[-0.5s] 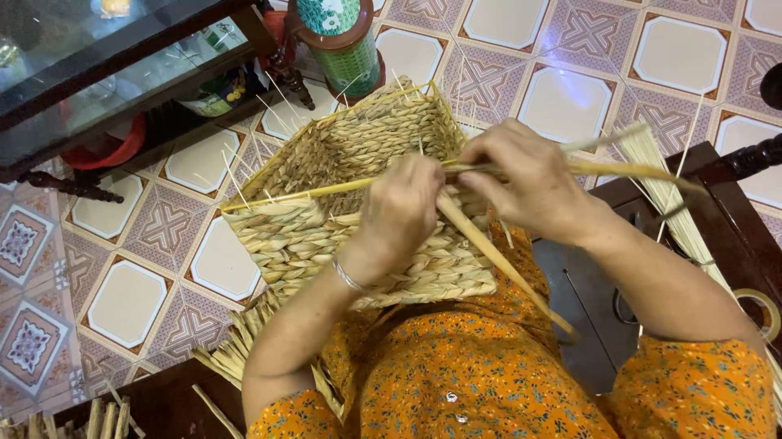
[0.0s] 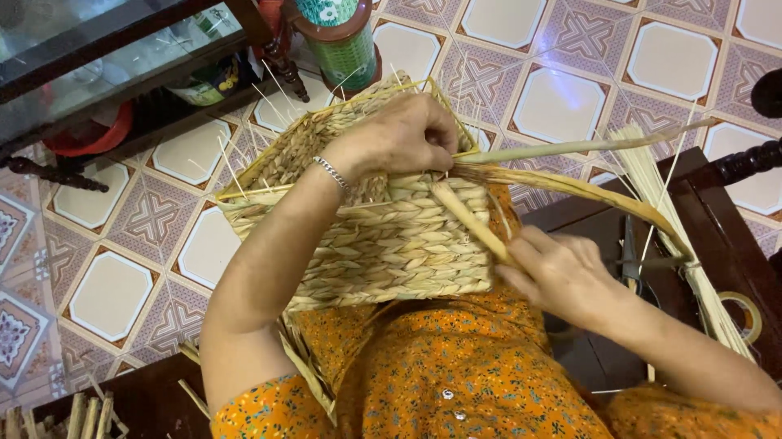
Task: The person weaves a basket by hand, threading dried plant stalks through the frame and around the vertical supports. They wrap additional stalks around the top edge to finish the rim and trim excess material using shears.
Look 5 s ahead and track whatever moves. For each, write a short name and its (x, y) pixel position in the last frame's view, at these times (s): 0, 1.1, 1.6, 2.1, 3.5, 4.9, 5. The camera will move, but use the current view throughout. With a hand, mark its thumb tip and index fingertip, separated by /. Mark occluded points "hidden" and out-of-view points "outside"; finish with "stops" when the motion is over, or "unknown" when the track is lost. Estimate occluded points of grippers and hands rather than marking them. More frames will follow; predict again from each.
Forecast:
woven rectangular basket: (354, 207) (362, 204) (368, 202) (368, 205) (374, 201) stops
thick tan dried stalk: (491, 240) (511, 248) (508, 253) (494, 253) (527, 244) (498, 165) (497, 160)
orange-brown dried stalk: (574, 188) (602, 219) (612, 227) (620, 236) hidden (530, 248) (525, 245)
pale green dried stalk: (574, 146) (579, 198) (586, 210) (589, 219) hidden (517, 212) (512, 208)
left hand: (443, 167)/(438, 165) (460, 180)/(455, 175) (461, 189)/(466, 178) (447, 194)/(469, 184) (483, 254)/(507, 190) (461, 221)/(476, 178) (450, 209)/(468, 175)
right hand: (499, 277)/(520, 261) (476, 204)/(473, 184) (480, 211)/(480, 197) (468, 215)/(472, 196) (492, 182)/(486, 182) (532, 138)/(531, 148) (539, 128)/(537, 138)

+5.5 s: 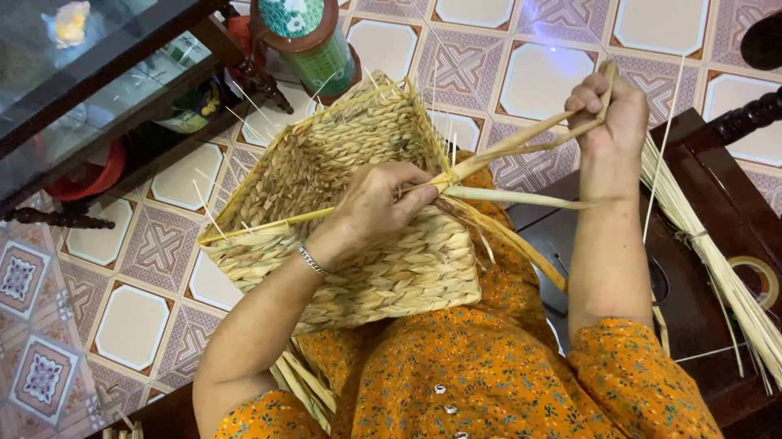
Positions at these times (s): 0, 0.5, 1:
thick tan dried stalk: (550, 124) (548, 123) (502, 128)
orange-brown dried stalk: (511, 239) (526, 248) (507, 211)
pale green dried stalk: (519, 198) (543, 182) (519, 173)
left hand: (434, 191)/(434, 179) (431, 190)/(424, 181) (432, 171)/(418, 172)

